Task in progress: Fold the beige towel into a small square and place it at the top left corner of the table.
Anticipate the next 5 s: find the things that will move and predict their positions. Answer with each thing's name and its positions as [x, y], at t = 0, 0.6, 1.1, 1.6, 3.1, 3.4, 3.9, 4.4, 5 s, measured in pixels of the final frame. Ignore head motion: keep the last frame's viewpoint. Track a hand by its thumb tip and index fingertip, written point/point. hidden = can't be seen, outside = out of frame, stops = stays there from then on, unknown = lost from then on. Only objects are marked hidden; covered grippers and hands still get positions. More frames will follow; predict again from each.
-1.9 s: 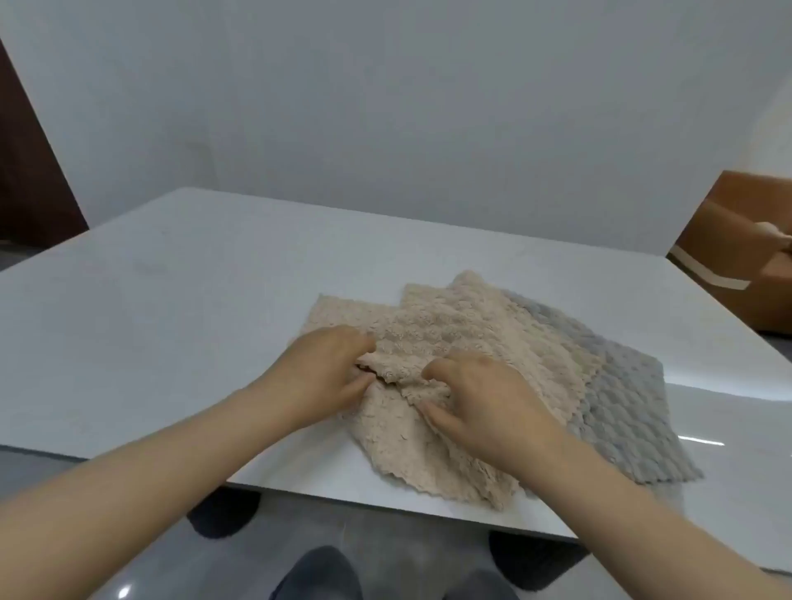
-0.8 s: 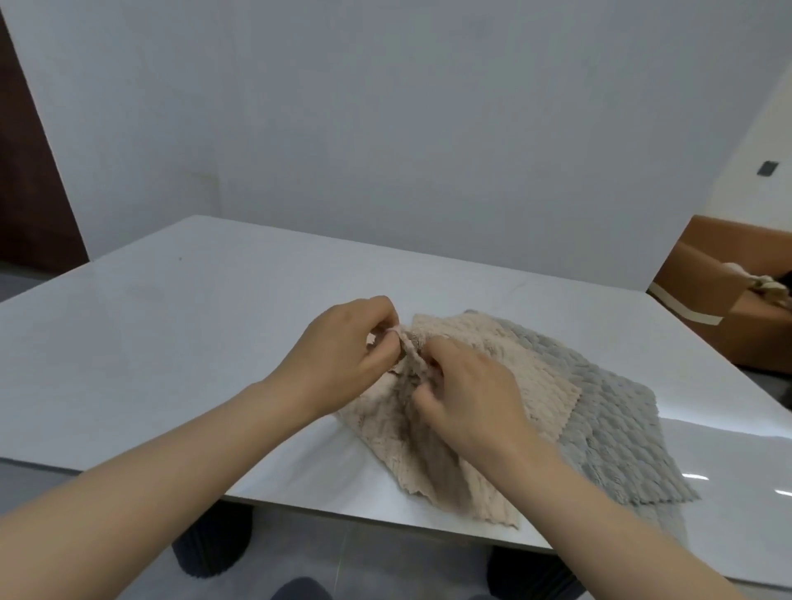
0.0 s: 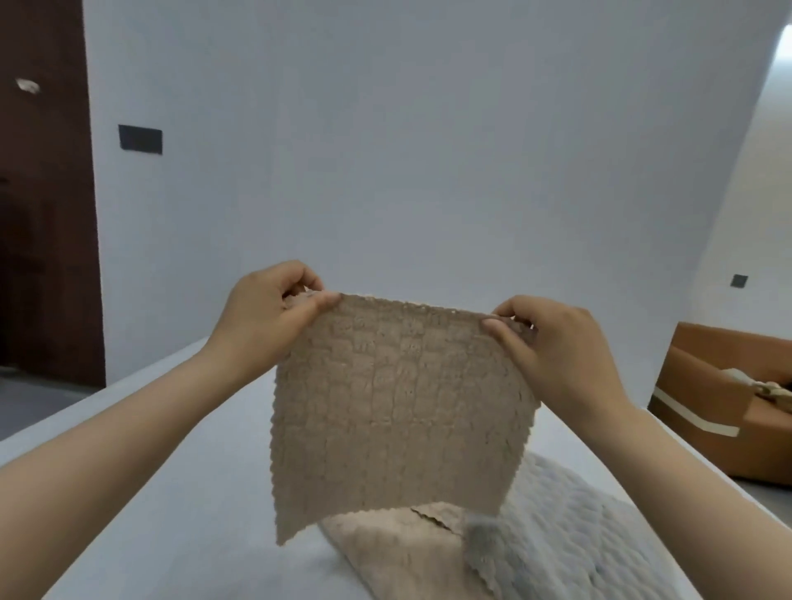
beige textured towel: [398, 408] [376, 472] [358, 484] [317, 493] [281, 492] [274, 481] [289, 473] [269, 468] [303, 509]
left hand: [335, 291]/[323, 301] [313, 338]/[290, 357] [333, 375]/[337, 372] [328, 395]/[332, 389] [277, 391]/[284, 391] [242, 368]/[253, 372] [243, 358]/[248, 365] [277, 351]/[278, 357] [322, 424]/[313, 412]
right hand: [488, 318]/[491, 329] [478, 363]/[483, 368] [421, 392]/[412, 396] [350, 401]/[350, 412] [318, 396]/[323, 412] [340, 392]/[349, 407] [362, 383]/[360, 376] [336, 405]/[345, 362] [340, 397]/[341, 399]

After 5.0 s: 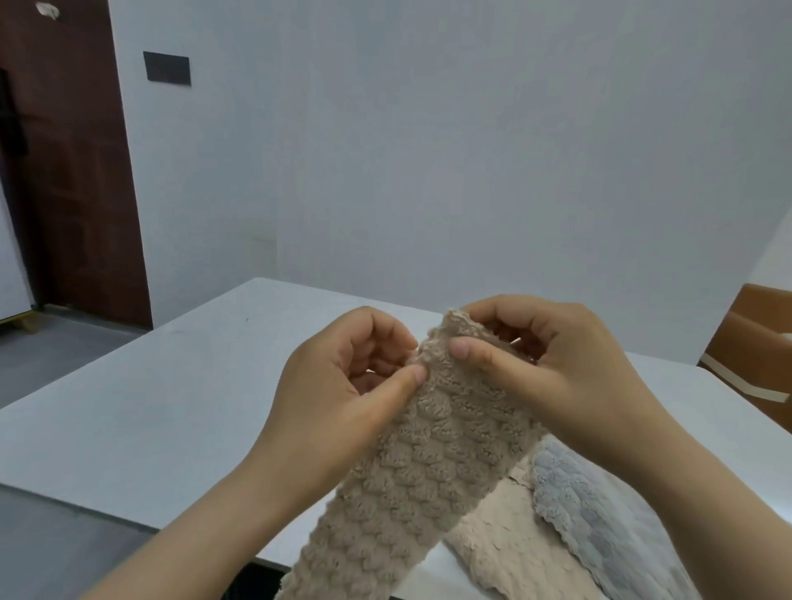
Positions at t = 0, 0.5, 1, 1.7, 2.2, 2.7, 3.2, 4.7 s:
beige textured towel: [415, 464] [466, 456] [499, 424] [465, 416] [474, 436] [457, 434] [427, 422] [364, 512]
left hand: [424, 372]/[418, 358] [440, 413]/[428, 427] [404, 471]/[395, 493] [335, 444]/[347, 441] [351, 485]/[337, 507] [326, 469]/[326, 476] [290, 424]/[299, 438] [375, 427]/[389, 422]
right hand: [452, 342]/[451, 345] [503, 309]/[503, 322] [529, 291]/[534, 307] [530, 303]/[534, 320] [526, 315]/[525, 327] [524, 322]/[523, 334] [522, 338]/[520, 348] [422, 443]/[397, 424]

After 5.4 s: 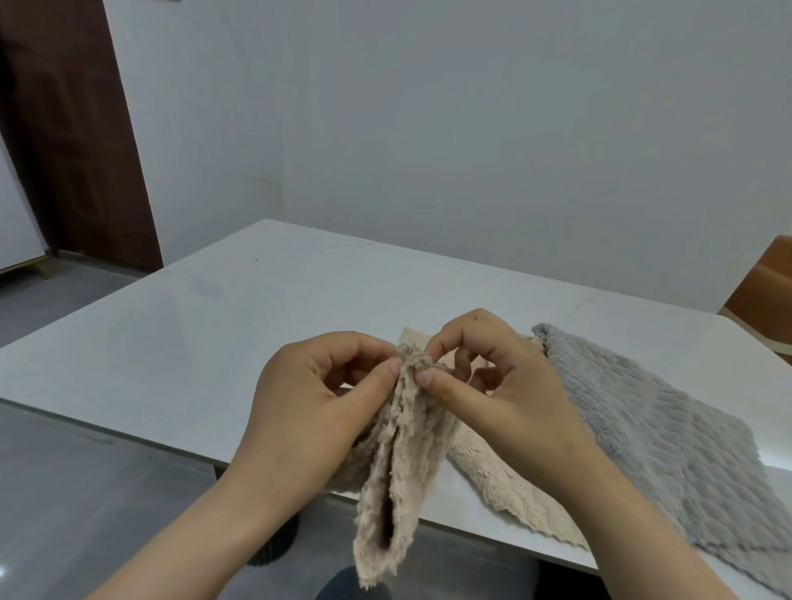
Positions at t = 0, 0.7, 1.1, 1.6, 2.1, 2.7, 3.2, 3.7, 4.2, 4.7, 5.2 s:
beige textured towel: [398, 455] [381, 459] [354, 436] [345, 430] [330, 427] [328, 429] [330, 432] [316, 408] [237, 301] [228, 280] [240, 273]
left hand: [402, 362]/[413, 364] [395, 376]/[400, 379] [352, 354]/[350, 358] [288, 375]/[295, 386] [287, 370]/[277, 367] [293, 404]/[299, 384] [291, 440]/[291, 402] [264, 417]/[275, 392] [186, 294]/[208, 278] [191, 256]/[196, 248] [223, 269]/[231, 257]
right hand: [416, 373]/[426, 369] [404, 377]/[414, 375] [424, 402]/[430, 394] [395, 407]/[392, 357] [362, 477]/[357, 432] [369, 484]/[356, 447] [366, 442]/[349, 397] [349, 403]/[337, 385] [262, 301]/[259, 286] [245, 277]/[249, 265] [276, 289]/[276, 280]

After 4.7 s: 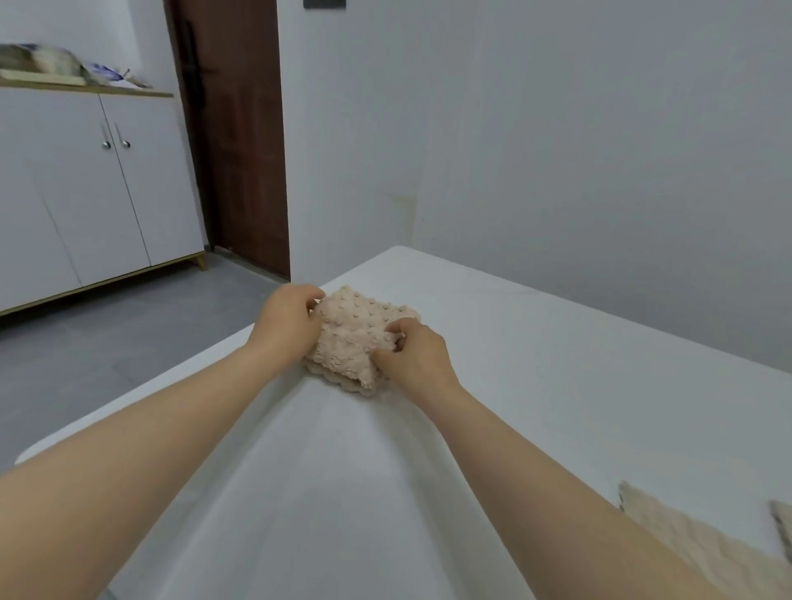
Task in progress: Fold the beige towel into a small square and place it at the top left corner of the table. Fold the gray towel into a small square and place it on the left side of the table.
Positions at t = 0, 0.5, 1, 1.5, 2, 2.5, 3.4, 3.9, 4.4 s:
beige textured towel: [354, 339] [374, 341] [349, 344] stops
left hand: [316, 308]/[323, 295] [356, 349]/[367, 327] [509, 559]/[519, 505] outside unknown
right hand: [379, 351]/[384, 329] [427, 393]/[426, 371] outside/[616, 578] outside unknown

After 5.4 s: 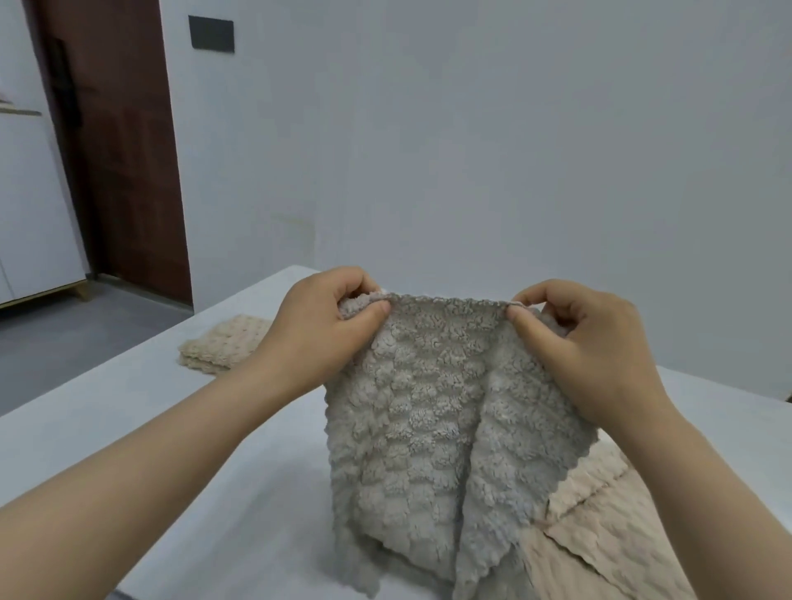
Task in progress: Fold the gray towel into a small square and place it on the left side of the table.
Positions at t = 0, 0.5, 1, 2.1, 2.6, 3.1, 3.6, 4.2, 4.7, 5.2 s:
gray textured towel: [452, 427] [431, 396] [430, 400] [463, 451] [457, 475] [478, 533] outside outside outside outside
left hand: [387, 300]/[382, 310] [411, 297]/[403, 298] [420, 309]/[416, 306] [426, 320]/[441, 321] [425, 334]/[434, 343] [445, 368]/[464, 377] [444, 416]/[466, 433] [525, 504]/[505, 452] [450, 417]/[426, 414] [327, 366]/[340, 373]
right hand: [510, 308]/[513, 321] [497, 315]/[492, 304] [486, 320]/[479, 322] [507, 329]/[544, 361] [482, 360]/[483, 352] [513, 406]/[527, 420] [465, 471]/[489, 511] [473, 467]/[505, 512] [497, 480]/[521, 511] [538, 474]/[535, 502]

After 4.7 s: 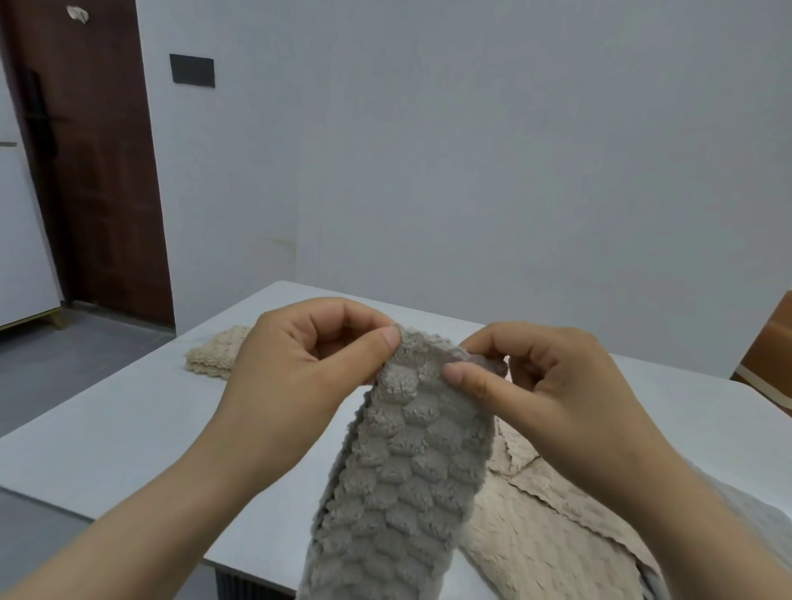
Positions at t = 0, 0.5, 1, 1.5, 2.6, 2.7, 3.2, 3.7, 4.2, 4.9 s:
gray textured towel: [402, 470] [379, 469] [383, 474] [373, 494] [395, 494] [400, 490] [421, 475] [445, 479] [441, 487] [393, 502]
left hand: [416, 339]/[403, 341] [340, 325]/[349, 328] [333, 330]/[342, 332] [365, 353]/[369, 357] [379, 444]/[373, 438] [376, 451]/[375, 441] [374, 488]/[345, 529] [370, 520]/[313, 542] [327, 525]/[323, 538] [262, 465]/[272, 456]
right hand: [444, 372]/[459, 392] [469, 374]/[470, 393] [479, 376]/[470, 359] [414, 411]/[413, 361] [421, 347]/[424, 360] [427, 343]/[430, 356] [452, 334]/[453, 345] [491, 334]/[492, 341] [524, 348]/[521, 358] [520, 420]/[515, 432]

